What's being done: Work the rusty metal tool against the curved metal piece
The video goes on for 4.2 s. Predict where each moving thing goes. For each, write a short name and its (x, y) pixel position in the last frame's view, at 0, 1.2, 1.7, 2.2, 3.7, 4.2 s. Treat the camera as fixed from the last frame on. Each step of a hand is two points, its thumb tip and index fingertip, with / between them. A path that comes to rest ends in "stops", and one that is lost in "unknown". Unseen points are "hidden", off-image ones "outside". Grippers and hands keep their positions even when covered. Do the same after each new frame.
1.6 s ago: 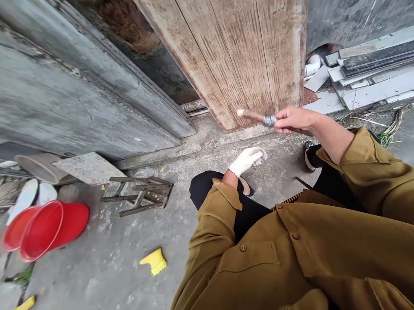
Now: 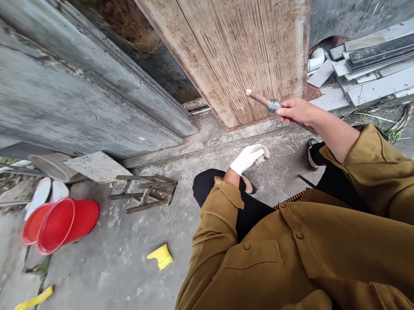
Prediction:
rusty rod-like tool with wire wrapping: (274, 107) (280, 157) (273, 114) (276, 163) (277, 168) (275, 136)
curved brown stick-like piece: (260, 162) (261, 165) (263, 166) (258, 164) (261, 167) (267, 168)
right hand: (274, 114)/(276, 120) (285, 158)/(289, 155) (272, 123)/(277, 126) (283, 165)/(286, 161) (285, 169)/(288, 164) (279, 141)/(284, 138)

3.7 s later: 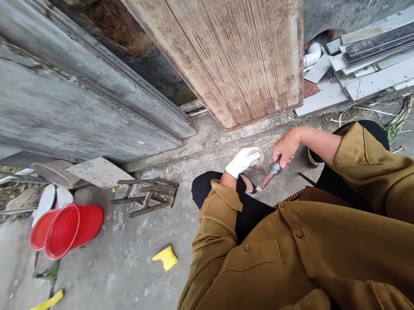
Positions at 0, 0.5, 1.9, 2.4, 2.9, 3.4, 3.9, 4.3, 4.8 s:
rusty rod-like tool with wire wrapping: (276, 167) (273, 135) (266, 113) (277, 159) (270, 115) (276, 161) (267, 113) (274, 161) (272, 123)
right hand: (283, 167)/(286, 163) (278, 140)/(282, 136) (265, 121)/(270, 126) (285, 161)/(288, 156) (271, 123)/(276, 124) (284, 162)/(286, 159) (268, 120)/(273, 123) (282, 162)/(285, 159) (276, 129)/(281, 128)

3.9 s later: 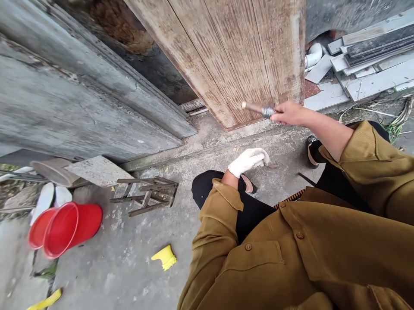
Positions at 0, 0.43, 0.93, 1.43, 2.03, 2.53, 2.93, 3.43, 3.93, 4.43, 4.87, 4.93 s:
rusty rod-like tool with wire wrapping: (268, 113) (274, 161) (273, 123) (274, 158) (279, 162) (270, 109) (279, 159) (270, 109) (279, 162) (271, 119) (276, 159) (272, 144)
curved brown stick-like piece: (265, 165) (256, 163) (265, 164) (253, 159) (263, 169) (263, 164) (264, 169) (262, 166) (257, 165) (256, 170) (256, 160) (260, 166)
left hand: (267, 155)/(268, 161) (261, 150)/(260, 156) (265, 154)/(267, 160) (256, 145)/(256, 150) (265, 156)/(263, 161) (267, 153)/(268, 160) (269, 159)/(267, 165) (269, 155)/(269, 162) (263, 153)/(263, 160) (268, 156)/(271, 162) (261, 147)/(261, 155) (261, 147)/(263, 154)
right hand: (269, 120)/(274, 123) (282, 162)/(285, 159) (277, 129)/(281, 128) (281, 161)/(285, 157) (286, 162)/(289, 159) (269, 118)/(275, 123) (285, 160)/(288, 157) (272, 117)/(276, 120) (287, 164)/(290, 160) (273, 125)/(277, 125) (283, 160)/(287, 156) (278, 150)/(281, 148)

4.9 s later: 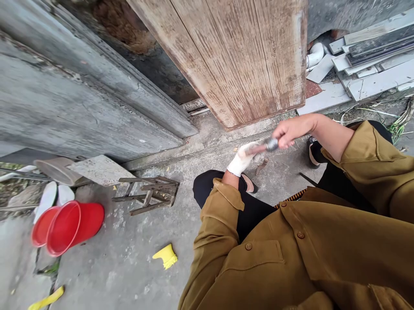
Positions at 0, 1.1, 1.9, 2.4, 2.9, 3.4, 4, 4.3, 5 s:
rusty rod-like tool with wire wrapping: (272, 144) (272, 123) (267, 115) (276, 162) (266, 117) (269, 148) (280, 149) (274, 158) (275, 162)
curved brown stick-like piece: (261, 165) (264, 167) (267, 165) (268, 155) (268, 160) (264, 163) (265, 166) (259, 162) (262, 167)
left hand: (262, 147)/(263, 154) (268, 152)/(268, 158) (268, 151)/(269, 158) (264, 149)/(263, 155) (267, 150)/(267, 157) (264, 150)/(265, 154) (267, 154)/(268, 159) (262, 147)/(262, 152) (266, 156)/(266, 160)
right hand: (279, 149)/(282, 148) (275, 130)/(278, 129) (268, 122)/(271, 123) (284, 165)/(287, 160) (266, 125)/(271, 128) (275, 154)/(280, 151) (286, 152)/(289, 148) (282, 160)/(285, 157) (284, 164)/(287, 160)

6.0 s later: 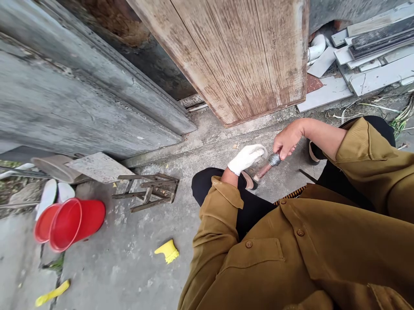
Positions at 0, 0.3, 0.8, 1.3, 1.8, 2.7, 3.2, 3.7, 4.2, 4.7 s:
rusty rod-like tool with wire wrapping: (275, 159) (265, 119) (278, 154) (268, 112) (277, 159) (280, 159) (269, 110) (270, 152) (269, 126) (267, 143)
curved brown stick-like piece: (261, 164) (263, 167) (265, 167) (265, 164) (271, 169) (270, 166) (261, 161) (264, 165) (269, 161) (264, 162)
left hand: (266, 150)/(266, 155) (266, 146)/(267, 152) (267, 153)/(267, 157) (267, 147)/(270, 153) (268, 150)/(268, 156) (268, 151)/(268, 158) (264, 145)/(267, 150) (263, 146)/(263, 151) (267, 149)/(267, 156) (261, 144)/(261, 147)
right hand: (283, 162)/(287, 157) (268, 127)/(275, 129) (285, 156)/(288, 152) (270, 119)/(273, 122) (285, 160)/(288, 155) (287, 159)/(290, 155) (272, 115)/(278, 118) (278, 155)/(282, 151) (274, 132)/(278, 130) (274, 148)/(278, 145)

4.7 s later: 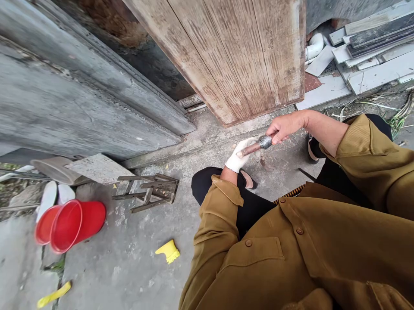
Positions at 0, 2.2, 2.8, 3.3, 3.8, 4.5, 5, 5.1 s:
rusty rod-like tool with wire wrapping: (265, 142) (272, 145) (267, 148) (247, 146) (234, 153) (243, 155) (260, 157) (255, 153)
curved brown stick-like piece: (263, 161) (272, 156) (271, 179) (267, 157) (259, 158) (279, 152) (272, 158) (272, 152)
left hand: (260, 143)/(260, 146) (272, 152)/(270, 151) (265, 160)/(266, 142) (230, 131)/(247, 135) (217, 136)/(233, 144) (240, 141)/(242, 143) (251, 143)/(258, 150) (251, 143)/(257, 147)
right hand: (272, 147)/(277, 144) (280, 149)/(279, 148) (273, 155)/(280, 151) (253, 151)/(252, 153) (249, 157)/(250, 144) (262, 132)/(267, 132) (249, 150)/(256, 148) (250, 139)/(257, 139)

